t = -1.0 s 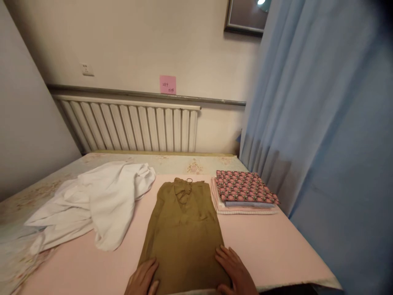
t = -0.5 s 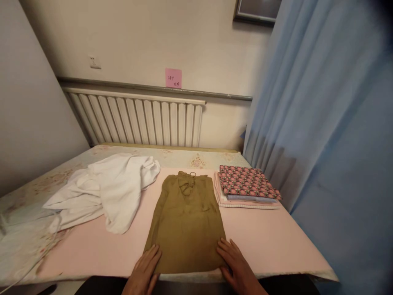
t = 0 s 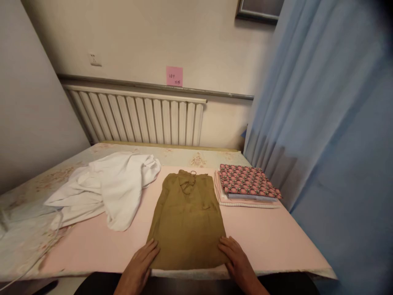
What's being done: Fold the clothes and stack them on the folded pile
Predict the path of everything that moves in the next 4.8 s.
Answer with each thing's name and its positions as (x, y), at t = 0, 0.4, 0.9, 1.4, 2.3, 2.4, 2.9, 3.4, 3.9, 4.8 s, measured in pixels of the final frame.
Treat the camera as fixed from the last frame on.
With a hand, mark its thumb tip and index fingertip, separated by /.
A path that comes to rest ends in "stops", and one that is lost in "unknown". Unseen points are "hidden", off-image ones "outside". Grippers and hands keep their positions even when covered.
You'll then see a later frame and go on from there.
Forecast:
olive green garment: (187, 220) (186, 220) (186, 223) (187, 237) (188, 207) (189, 207) (188, 211) (189, 220) stops
left hand: (148, 263)/(160, 247) (150, 263)/(157, 239) (148, 262)/(159, 248) unknown
right hand: (232, 260)/(218, 246) (226, 248)/(216, 236) (224, 259)/(215, 245) (243, 270)/(228, 259) (216, 197)/(214, 194) (217, 198)/(215, 195) (221, 217)/(219, 209) (227, 226)/(224, 218) (227, 226)/(225, 218) (190, 223)/(186, 213)

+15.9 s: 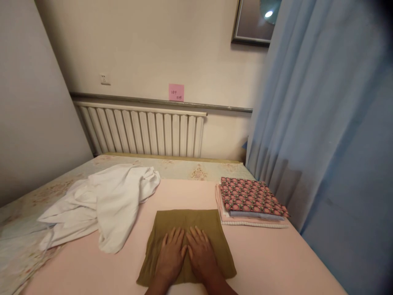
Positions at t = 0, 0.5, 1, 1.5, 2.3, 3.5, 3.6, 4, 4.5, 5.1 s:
left hand: (184, 246)/(185, 231) (184, 246)/(185, 231) (184, 245)/(185, 231) (183, 246)/(184, 232) (162, 244)/(163, 231) (170, 241)/(170, 230) (181, 242)/(181, 229) (201, 252)/(202, 235) (196, 252)/(197, 235) (179, 251)/(178, 234)
right hand: (188, 246)/(185, 234) (188, 246)/(185, 234) (188, 247)/(186, 234) (189, 247)/(185, 235) (191, 246)/(185, 235) (207, 246)/(206, 234) stops

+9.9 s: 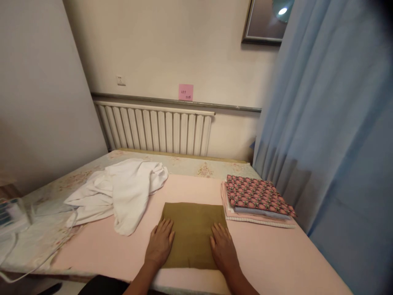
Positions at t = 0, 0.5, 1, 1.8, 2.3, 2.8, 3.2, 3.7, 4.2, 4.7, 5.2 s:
olive green garment: (193, 234) (193, 234) (193, 234) (193, 234) (193, 234) (193, 234) (193, 234) (193, 234) (193, 234) (191, 233) (202, 198)
left hand: (173, 231)/(174, 221) (173, 231)/(174, 221) (172, 231)/(173, 222) (172, 231)/(173, 222) (172, 231)/(173, 222) (172, 231)/(173, 222) (172, 232)/(173, 222) (172, 232)/(173, 222) (165, 227)/(162, 220) (171, 216)/(170, 223) (183, 186)/(182, 179)
right hand: (214, 237)/(211, 227) (214, 237)/(211, 227) (213, 237)/(211, 227) (214, 237)/(211, 227) (214, 237)/(211, 227) (188, 240)/(187, 227) (186, 251)/(183, 236) (214, 242)/(214, 229) (227, 236)/(227, 229) (220, 223)/(219, 227) (239, 189)/(234, 185)

